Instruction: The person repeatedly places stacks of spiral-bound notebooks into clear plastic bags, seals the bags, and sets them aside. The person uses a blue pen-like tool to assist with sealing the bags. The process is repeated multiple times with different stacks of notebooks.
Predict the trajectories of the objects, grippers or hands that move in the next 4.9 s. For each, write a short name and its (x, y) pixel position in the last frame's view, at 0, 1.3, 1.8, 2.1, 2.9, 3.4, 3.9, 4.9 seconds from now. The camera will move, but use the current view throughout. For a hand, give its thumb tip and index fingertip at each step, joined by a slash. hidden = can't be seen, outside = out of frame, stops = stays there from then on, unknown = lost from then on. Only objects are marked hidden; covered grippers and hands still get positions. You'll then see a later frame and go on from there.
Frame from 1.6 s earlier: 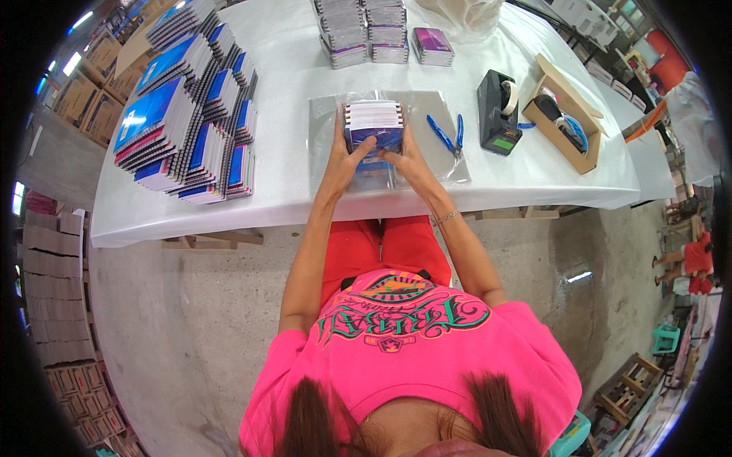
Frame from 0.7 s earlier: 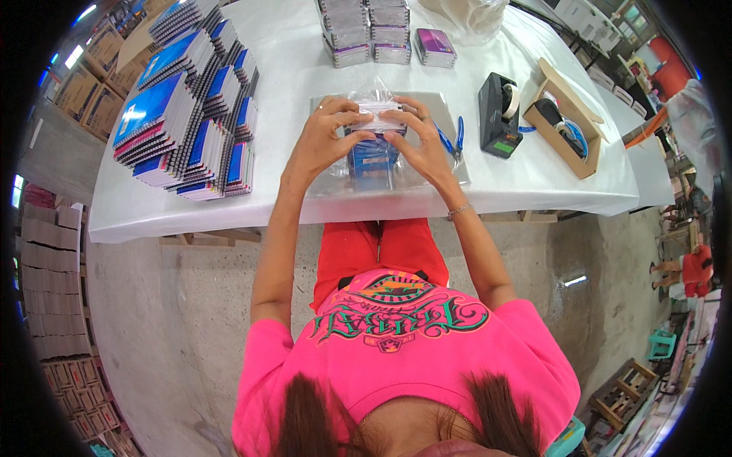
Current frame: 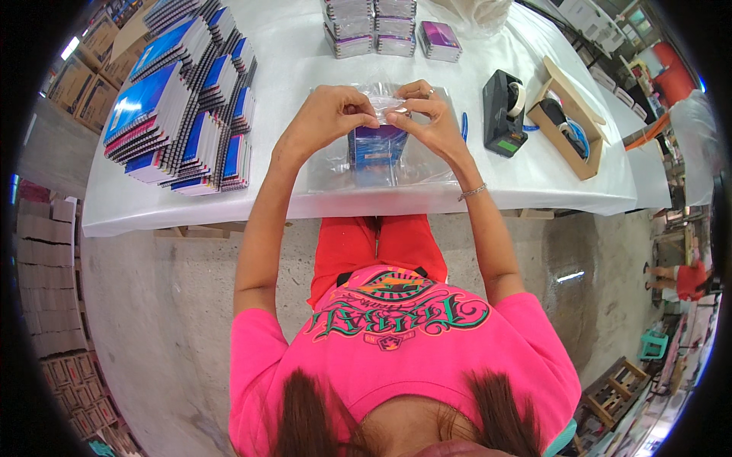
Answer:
plastic-wrapped stack of purple and blue notebooks: (376, 135) (378, 127) (380, 128) (378, 130) (374, 126) (382, 124) (384, 122) (380, 117)
left hand: (373, 124)/(370, 115) (372, 99)/(373, 87) (371, 101)/(375, 94) (371, 103)/(376, 98) (377, 128)/(382, 113) (379, 127)/(380, 120) (377, 125)/(375, 121) (373, 129)/(379, 126)
right hand: (391, 122)/(390, 114) (391, 101)/(381, 94) (392, 106)/(385, 96) (389, 125)/(387, 100) (404, 121)/(410, 105) (524, 119)/(521, 131) (531, 133)/(528, 140) (389, 117)/(391, 131)

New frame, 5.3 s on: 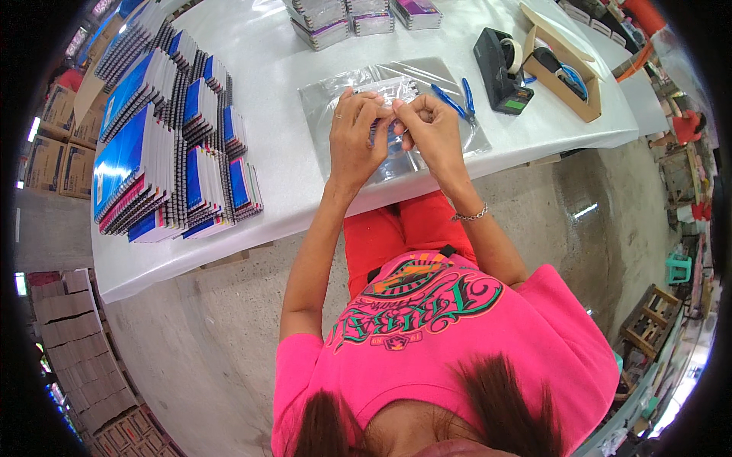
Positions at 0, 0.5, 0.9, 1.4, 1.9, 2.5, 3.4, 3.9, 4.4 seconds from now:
plastic-wrapped stack of purple and blue notebooks: (389, 105) (392, 107) (393, 108) (385, 115) outside outside outside stops
stack of blue spiral notebooks: (130, 169) (130, 169) (130, 169) (130, 169) (130, 169) (130, 169) (130, 169) (131, 171) (162, 124)
left hand: (384, 117)/(386, 112) (381, 130)/(396, 90) (387, 134)/(395, 91) (340, 141)/(336, 129) (350, 146)/(343, 136) (350, 144)/(343, 138) (343, 143)/(337, 137) (312, 147)/(317, 137) (220, 184)/(236, 131)
right hand: (396, 103)/(401, 119) (395, 106)/(404, 122) (397, 129)/(425, 135) (394, 122)/(362, 79) outside outside (222, 29)/(223, 59) (135, 122)/(163, 121) (230, 59)/(218, 77)

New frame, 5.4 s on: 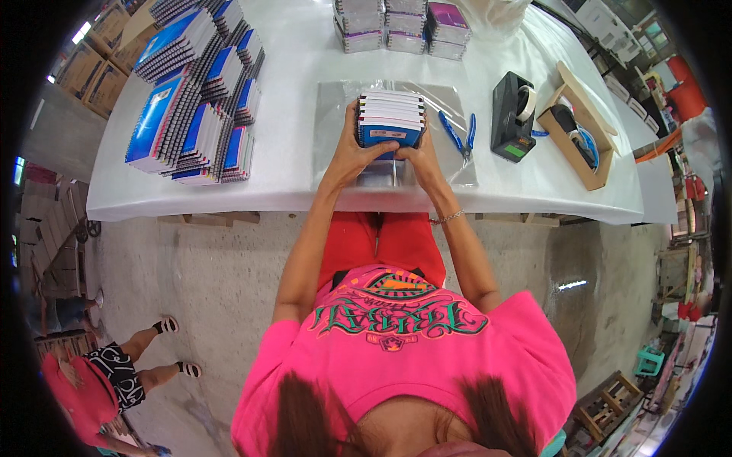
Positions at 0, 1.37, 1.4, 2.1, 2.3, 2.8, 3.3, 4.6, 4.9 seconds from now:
blue-handled cutters: (461, 136) (461, 136) (461, 136) (461, 136) (461, 136) (461, 136) (461, 136) (489, 133) (506, 143)
left hand: (399, 145)/(371, 101) (389, 121)/(385, 122) (389, 122)/(386, 124) (384, 123)/(380, 133) (383, 120)/(378, 130) (384, 119)/(380, 125) (387, 119)/(380, 124) (463, 171)/(455, 166) (459, 162)/(447, 160)
right hand: (397, 152)/(406, 110) (409, 118)/(405, 126) (409, 118)/(404, 126) (402, 120)/(404, 132) (401, 118)/(404, 133) (401, 114)/(400, 127) (403, 115)/(402, 125) (468, 141)/(471, 138) (477, 151)/(482, 145)

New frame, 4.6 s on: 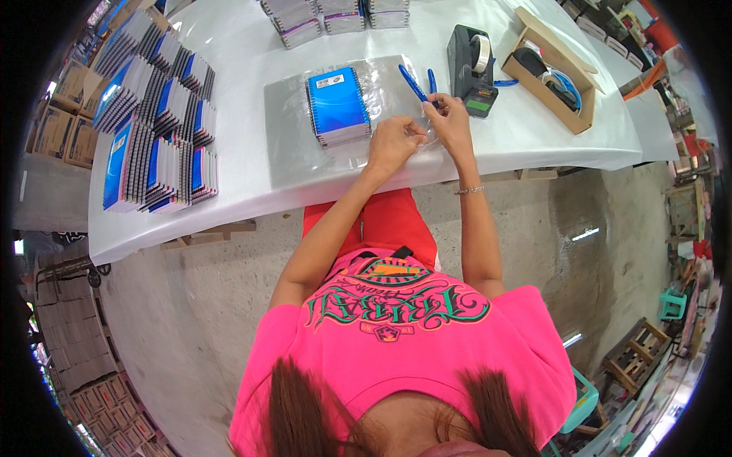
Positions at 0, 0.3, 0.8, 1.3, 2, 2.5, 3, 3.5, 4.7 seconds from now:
blue-handled cutters: (426, 91) (436, 97) (435, 118) stops
left hand: (426, 138)/(417, 134) (419, 129)/(407, 130) (403, 122)/(394, 119) (402, 144)/(393, 146) (358, 149)/(393, 155) (296, 157)/(297, 156) (292, 150)/(265, 132) (293, 120)/(268, 113) (298, 87)/(292, 90)
right hand: (425, 106)/(429, 101) (434, 114)/(440, 106) (435, 130)/(443, 123) (403, 109)/(420, 80) (416, 118)/(424, 89) (411, 112)/(417, 94) (398, 93)/(407, 76) (393, 84)/(397, 89) (394, 75)/(401, 76)

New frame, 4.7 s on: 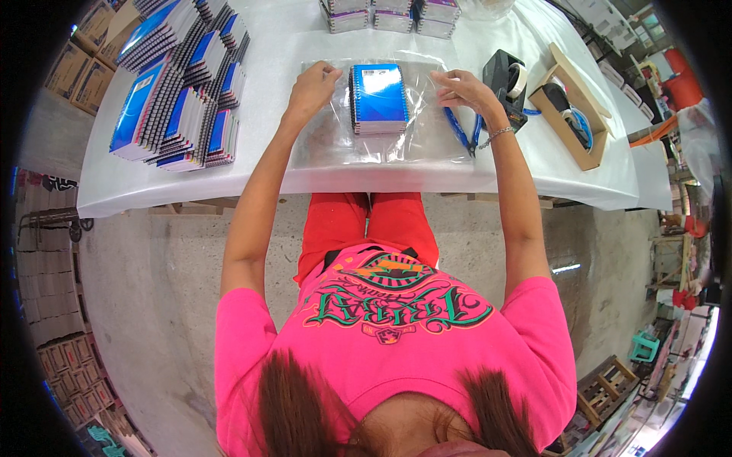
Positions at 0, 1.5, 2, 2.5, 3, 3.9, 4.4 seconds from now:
left hand: (341, 71)/(331, 72) (348, 62)/(336, 73) (363, 63)/(356, 65) (374, 80)/(367, 73) (372, 78)/(364, 80) (381, 118)/(376, 78) (386, 122)/(381, 75)
right hand: (434, 82)/(438, 84) (419, 73)/(421, 82) (399, 71)/(401, 82) (389, 79)/(394, 83) (394, 81)/(397, 77) (401, 82)/(404, 74) (395, 81)/(397, 81)

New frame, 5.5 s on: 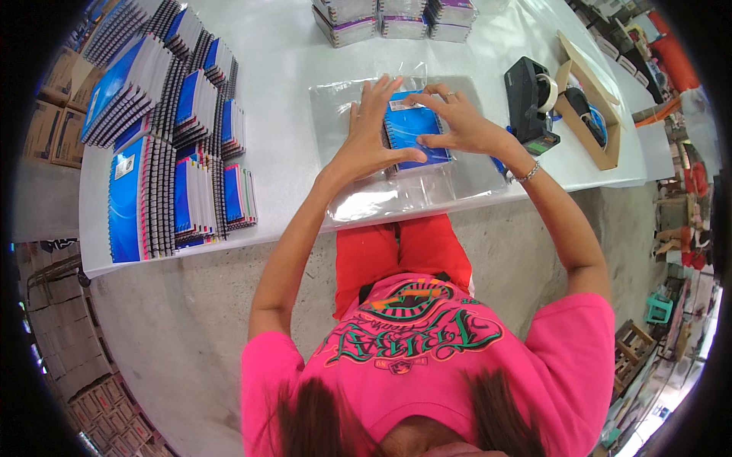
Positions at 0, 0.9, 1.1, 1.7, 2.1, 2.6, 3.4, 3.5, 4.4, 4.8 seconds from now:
stack of blue spiral notebooks: (414, 133) (411, 129) (412, 131) (413, 132) (414, 132) (415, 131) (411, 127) (413, 126) (423, 151) (423, 151)
clear plastic wrapping sheet: (414, 137) (412, 136) (413, 138) (414, 140) (415, 140) (416, 139) (412, 135) (414, 133) (423, 154) (428, 155)
left hand: (423, 147)/(406, 91) (406, 141)/(393, 111) (408, 141)/(397, 111) (407, 140)/(396, 112) (411, 141)/(400, 111) (412, 140)/(399, 109) (397, 130)/(365, 114) (398, 120)/(363, 111) (424, 155)/(415, 90) (417, 125)/(417, 107)
right hand: (423, 142)/(408, 101) (463, 114)/(473, 78) (557, 125)/(560, 129) (563, 127)/(559, 131) (553, 159)/(551, 165) (415, 119)/(426, 122) (410, 115)/(435, 107) (420, 105)/(438, 100) (443, 141)/(449, 92) (463, 119)/(458, 94)

